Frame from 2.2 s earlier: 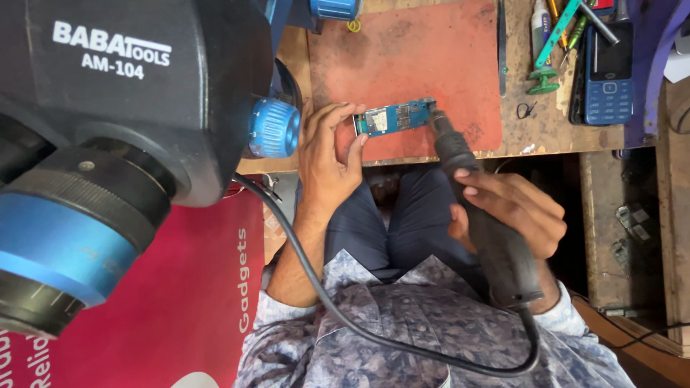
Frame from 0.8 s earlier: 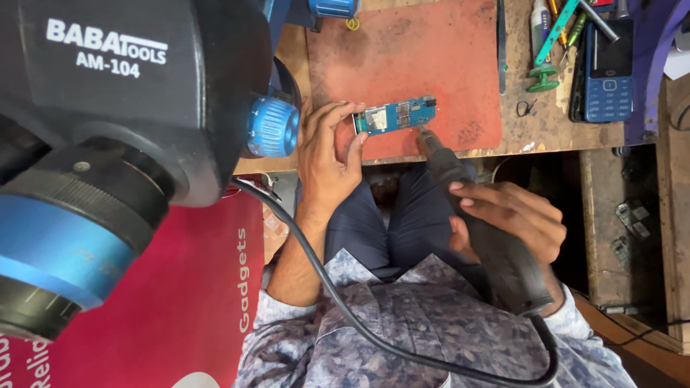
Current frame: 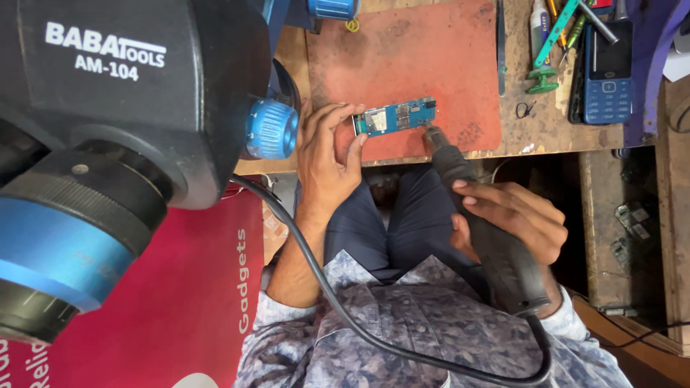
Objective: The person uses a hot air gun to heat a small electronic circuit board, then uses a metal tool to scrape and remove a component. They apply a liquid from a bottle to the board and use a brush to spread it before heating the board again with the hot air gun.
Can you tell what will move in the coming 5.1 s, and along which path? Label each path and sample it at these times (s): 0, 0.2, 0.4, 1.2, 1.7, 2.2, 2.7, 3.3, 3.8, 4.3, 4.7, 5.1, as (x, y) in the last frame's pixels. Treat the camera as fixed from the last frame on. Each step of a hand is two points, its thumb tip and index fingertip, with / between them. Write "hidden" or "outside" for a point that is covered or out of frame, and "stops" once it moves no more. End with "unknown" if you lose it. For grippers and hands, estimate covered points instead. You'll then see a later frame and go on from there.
black hot air gun: (491, 225) (487, 226) (477, 220) (477, 215) (486, 224) (482, 214) (485, 216) (489, 216) (484, 216) (493, 222) stops
right hand: (455, 204)/(473, 198) (450, 208)/(467, 198) (442, 208)/(459, 195) (442, 198)/(462, 187) (449, 204)/(468, 197) (445, 196)/(465, 184) (451, 196)/(471, 186) (453, 195)/(474, 183) (447, 196)/(469, 185) (457, 198)/(478, 189) stops

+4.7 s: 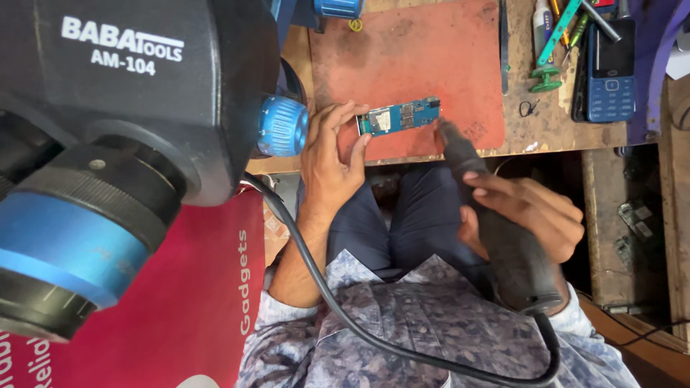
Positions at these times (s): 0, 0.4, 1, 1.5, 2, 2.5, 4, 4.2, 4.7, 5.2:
black hot air gun: (499, 221) (499, 221) (494, 226) (496, 222) (494, 219) (486, 221) (487, 218) (483, 219) (486, 215) (479, 219)
right hand: (461, 198)/(482, 186) (458, 198)/(481, 185) (456, 203)/(478, 191) (459, 199)/(481, 189) (457, 200)/(478, 188) (453, 200)/(471, 191) (454, 194)/(474, 185) (451, 196)/(470, 188) (451, 195)/(472, 185) (445, 203)/(465, 190)

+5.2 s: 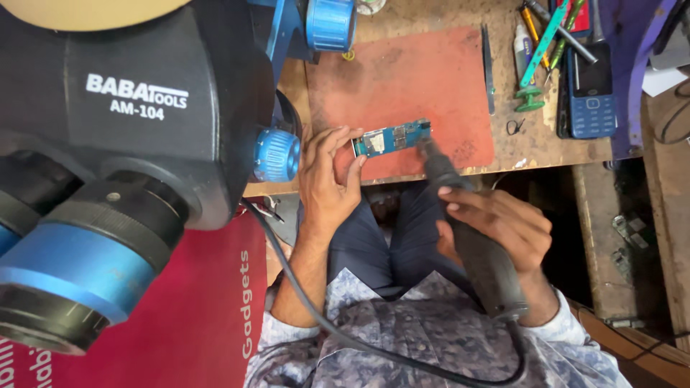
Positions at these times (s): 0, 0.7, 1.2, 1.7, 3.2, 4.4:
black hot air gun: (470, 233) (481, 237) (484, 236) (483, 235) (481, 235) (479, 242)

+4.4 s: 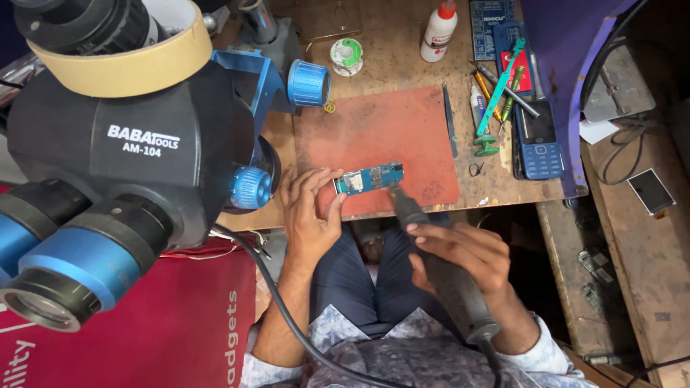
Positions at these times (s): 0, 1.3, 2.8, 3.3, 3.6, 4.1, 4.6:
black hot air gun: (442, 266) (438, 262) (445, 256) (499, 262) stops
left hand: (341, 194)/(325, 172) (343, 194)/(328, 173) (342, 194)/(327, 170) (400, 228)/(393, 180) (402, 221)/(384, 187) (399, 221)/(378, 188) (360, 192)/(346, 170)
right hand: (416, 246)/(424, 234) (412, 246)/(420, 234) (423, 241)/(436, 234) (471, 242)/(496, 236) stops

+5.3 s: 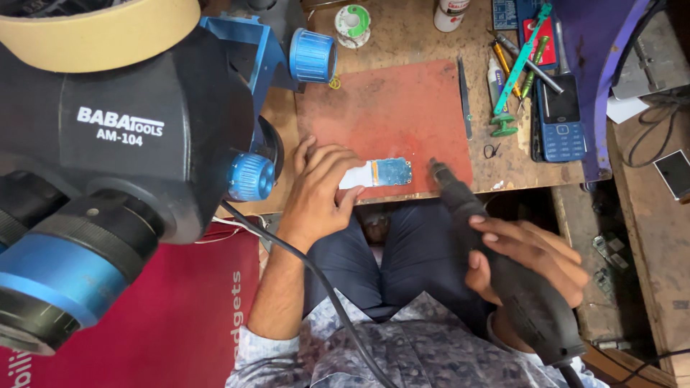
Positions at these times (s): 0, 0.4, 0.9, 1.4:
black hot air gun: (507, 263) (483, 263) (473, 249) (458, 221)
small blue circuit board: (375, 174) (378, 169) (381, 144) (378, 143)
left hand: (360, 191)/(359, 164) (364, 187)/(357, 160) (355, 151)/(354, 147) (353, 145)/(352, 140)
right hand: (472, 243)/(492, 233) (450, 245)/(466, 236) (446, 233)/(463, 225) (429, 214)/(445, 201)

